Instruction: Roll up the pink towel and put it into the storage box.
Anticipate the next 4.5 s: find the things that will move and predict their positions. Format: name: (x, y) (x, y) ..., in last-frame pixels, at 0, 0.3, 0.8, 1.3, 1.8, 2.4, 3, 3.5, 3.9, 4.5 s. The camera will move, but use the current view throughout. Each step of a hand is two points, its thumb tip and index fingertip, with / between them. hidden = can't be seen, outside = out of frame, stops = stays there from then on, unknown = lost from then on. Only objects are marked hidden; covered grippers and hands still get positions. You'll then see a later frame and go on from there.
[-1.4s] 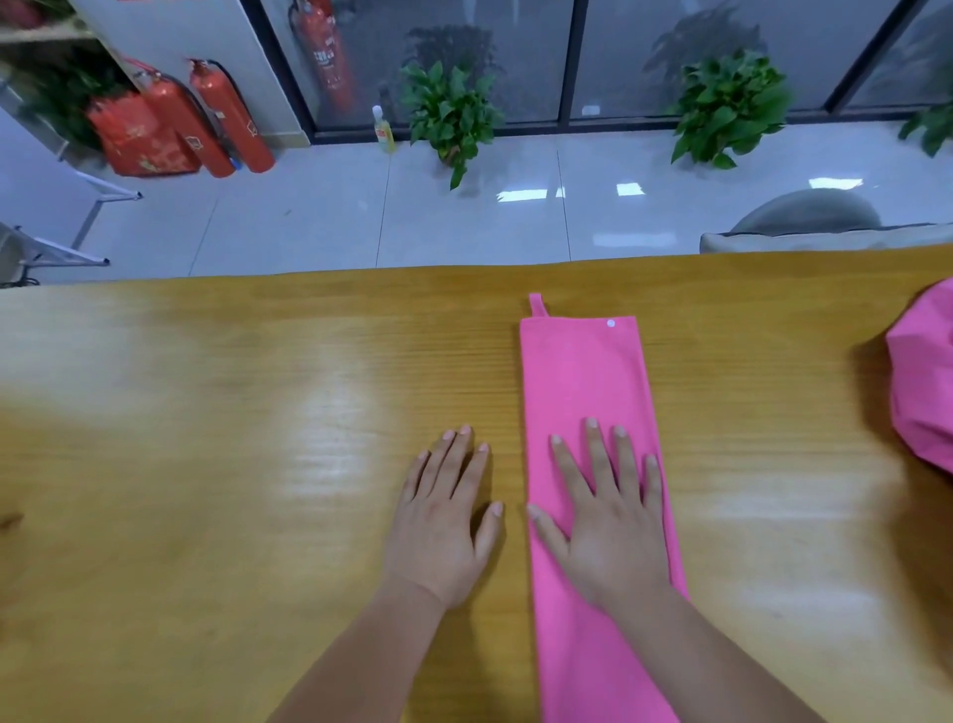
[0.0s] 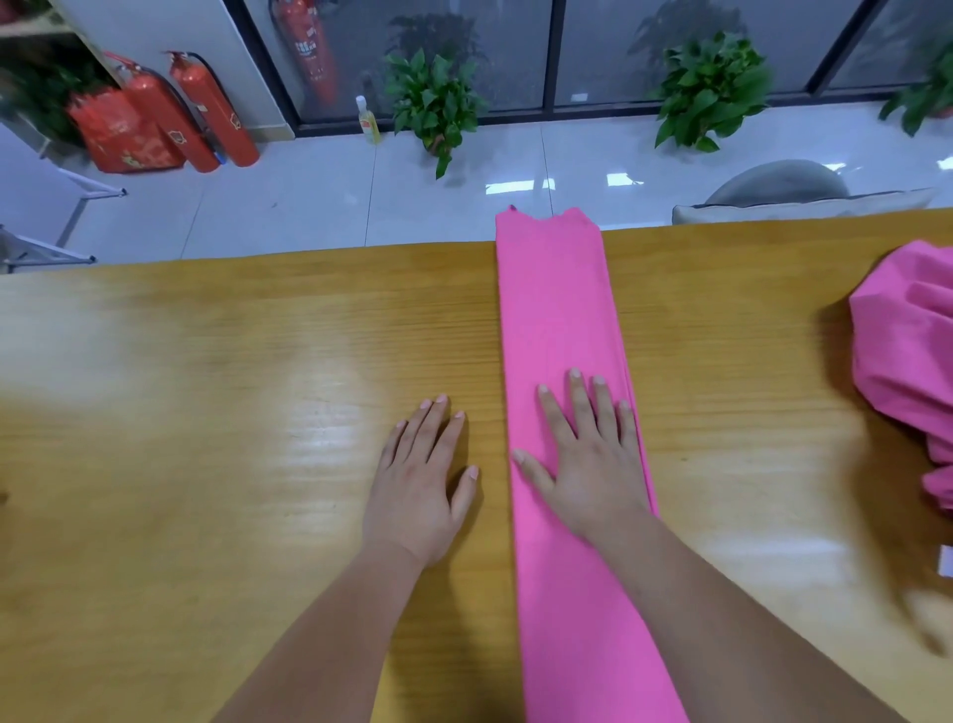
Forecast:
pink towel with hanging loop: (578, 462) (582, 464) (582, 474) (583, 496) (594, 516) (598, 522) (596, 512) (598, 518) stops
left hand: (469, 462)/(454, 412) (469, 462)/(454, 413) (573, 612)/(570, 537) outside/(558, 635) outside outside outside outside outside outside
right hand: (525, 448)/(554, 387) (547, 597)/(580, 516) (576, 631)/(595, 558) outside/(646, 643) outside outside outside outside stops

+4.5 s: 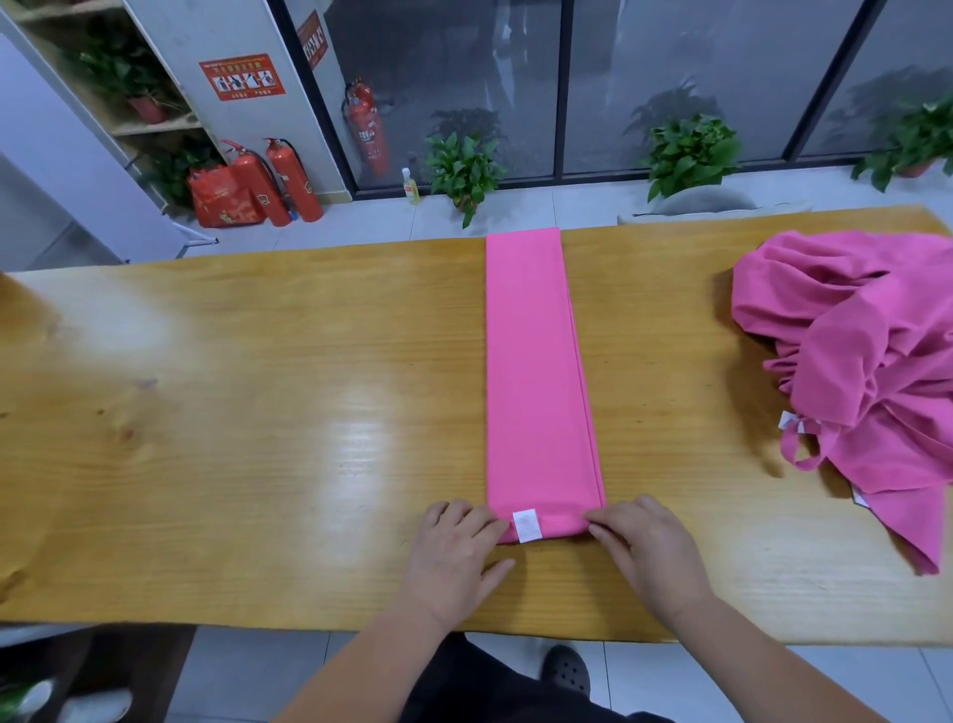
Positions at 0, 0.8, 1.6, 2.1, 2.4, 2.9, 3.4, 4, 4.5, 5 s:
left hand: (511, 561)/(502, 530) (497, 506)/(487, 498) (506, 538)/(505, 503) (500, 503)/(487, 486) (505, 514)/(485, 510) (504, 542)/(511, 518) (497, 530)/(512, 507) (496, 509)/(475, 503) (496, 522)/(504, 506) (495, 507)/(488, 466)
right hand: (595, 529)/(590, 515) (590, 505)/(601, 492) (603, 517)/(595, 498) (598, 506)/(606, 484) (601, 509)/(623, 503) (619, 534)/(604, 501) (613, 534)/(603, 494) (600, 510)/(610, 494) (608, 521)/(596, 496) (603, 508)/(592, 483)

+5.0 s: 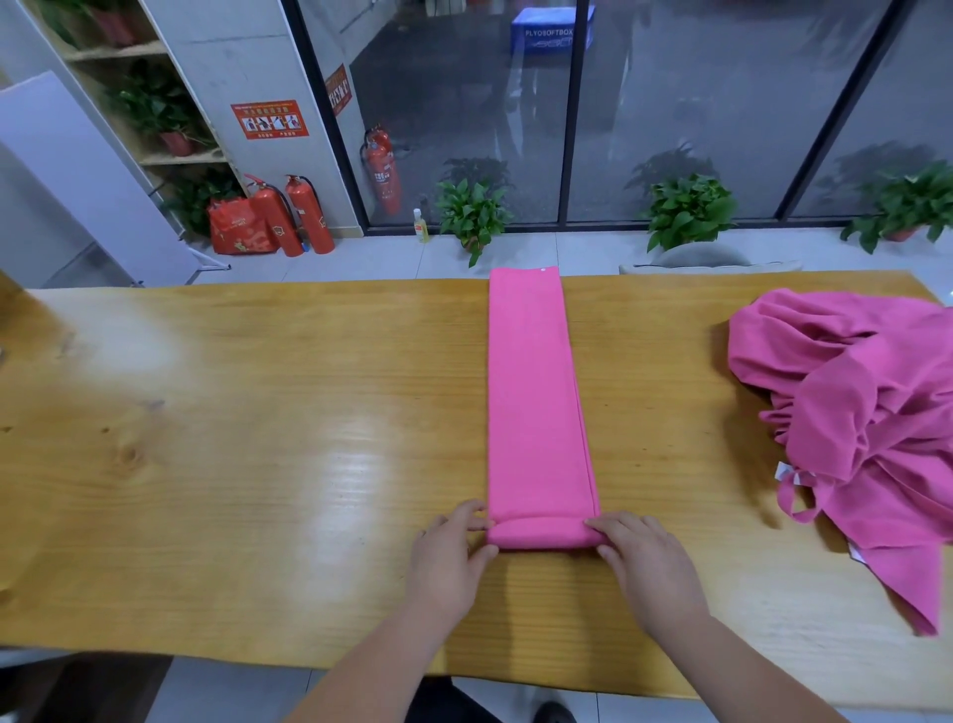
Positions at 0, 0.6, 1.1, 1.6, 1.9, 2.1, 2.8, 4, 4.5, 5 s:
pink towel with hanging loop: (535, 410) (533, 427) (533, 423) (534, 423) (535, 430) (534, 426) (534, 419) (533, 427) (537, 454) (535, 447)
left hand: (494, 546)/(489, 503) (492, 540)/(487, 531) (500, 564)/(505, 524) (490, 535)/(477, 519) (491, 535)/(471, 529) (494, 523)/(494, 514) (490, 527)/(498, 488) (503, 532)/(499, 493) (498, 537)/(489, 512) (497, 516)/(502, 511)
right hand: (602, 553)/(592, 526) (600, 542)/(603, 521) (601, 570)/(594, 530) (597, 539)/(596, 515) (595, 539)/(603, 518) (594, 527)/(600, 517) (597, 542)/(590, 505) (586, 538)/(587, 496) (591, 537)/(596, 513) (595, 518)/(588, 505)

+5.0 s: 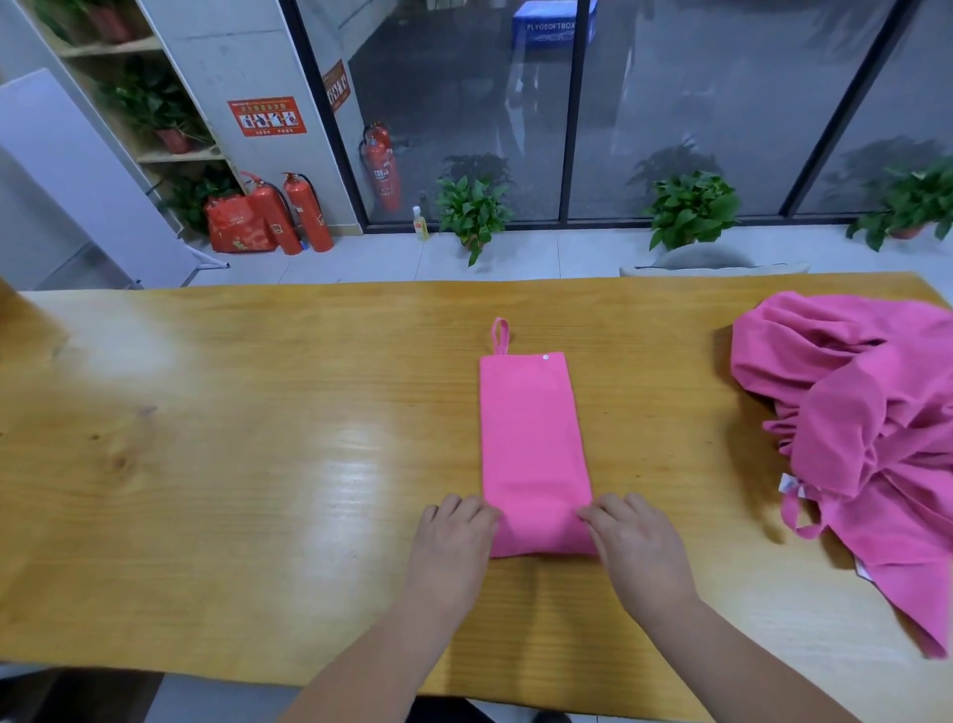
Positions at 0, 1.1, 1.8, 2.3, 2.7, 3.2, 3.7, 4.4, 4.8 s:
pink towel with hanging loop: (532, 458) (530, 476) (530, 469) (530, 495) (529, 487) (532, 515) (527, 508) (519, 499) (504, 521)
left hand: (492, 530)/(498, 524) (499, 516)/(494, 511) (491, 530)/(484, 484) (489, 515)/(486, 499) (497, 560)/(487, 504) (482, 526)/(479, 502) (495, 521)/(491, 483) (484, 491)/(446, 476) (510, 502)/(486, 487)
right hand: (593, 531)/(586, 519) (577, 520)/(585, 515) (570, 536)/(580, 494) (571, 523)/(578, 507) (566, 547)/(570, 498) (569, 529)/(574, 503) (561, 517)/(562, 493) (539, 510)/(540, 474) (517, 553)/(521, 522)

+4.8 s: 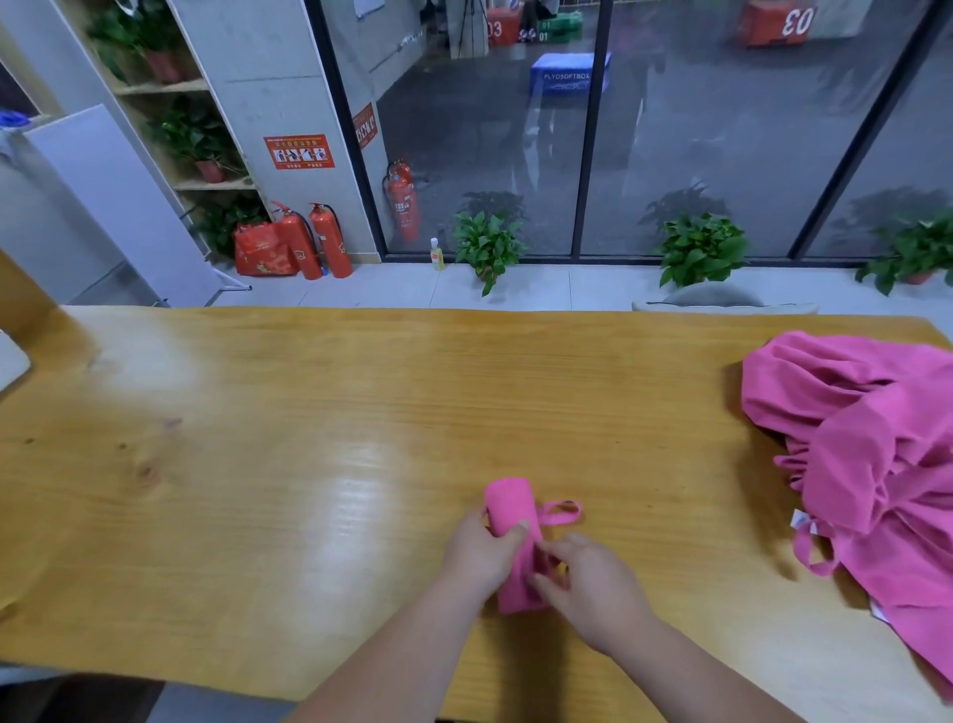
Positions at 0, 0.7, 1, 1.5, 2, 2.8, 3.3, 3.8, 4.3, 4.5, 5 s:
pink towel with hanging loop: (517, 544) (507, 571) (506, 571) (507, 572) (508, 573) (549, 536) (518, 523) (431, 526) (210, 563) (101, 579) outside
left hand: (523, 525)/(499, 510) (518, 565)/(495, 505) (520, 567)/(495, 505) (521, 568)/(494, 505) (522, 572)/(493, 522) (524, 578)/(543, 500) (543, 505)/(520, 475) (461, 530)/(411, 480) (223, 550)/(204, 528) (118, 561)/(105, 552) outside
right hand: (529, 576)/(533, 545) (548, 580)/(555, 554) (559, 577)/(561, 561) (571, 568)/(571, 558) (557, 550)/(554, 544) (582, 510)/(547, 484) (569, 522)/(566, 513) (456, 534)/(455, 519) (203, 582)/(256, 498) (63, 614)/(141, 511) outside

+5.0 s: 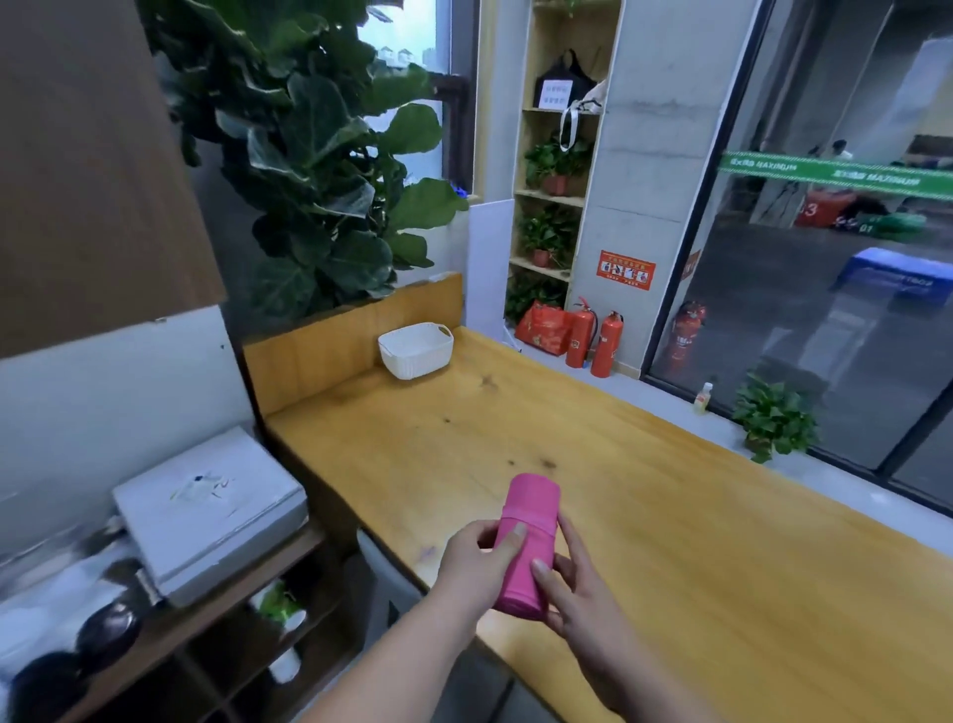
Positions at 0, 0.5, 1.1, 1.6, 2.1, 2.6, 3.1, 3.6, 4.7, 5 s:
pink towel with hanging loop: (526, 544) (465, 461) (475, 403) (479, 389) (482, 392) (494, 398) (469, 393) (461, 411) (464, 399) (464, 399)
white plastic storage basket: (415, 350) (415, 350) (415, 350) (415, 350) (423, 366) (464, 401) (476, 414) (475, 413) (468, 400) (468, 400)
left hand: (521, 520)/(514, 519) (459, 447)/(443, 428) (453, 380)/(447, 367) (440, 362)/(437, 347) (446, 364)/(445, 353) (466, 362)/(468, 357) (446, 369)/(447, 365) (441, 365)/(448, 367) (534, 436)/(541, 414) (609, 538)/(621, 505)
right hand: (531, 560)/(559, 507) (461, 459)/(489, 419) (467, 393)/(497, 372) (466, 377)/(499, 359) (464, 382)/(498, 364) (474, 387)/(507, 371) (449, 372)/(482, 366) (448, 397)/(481, 384) (553, 449)/(587, 438) (634, 563)/(680, 553)

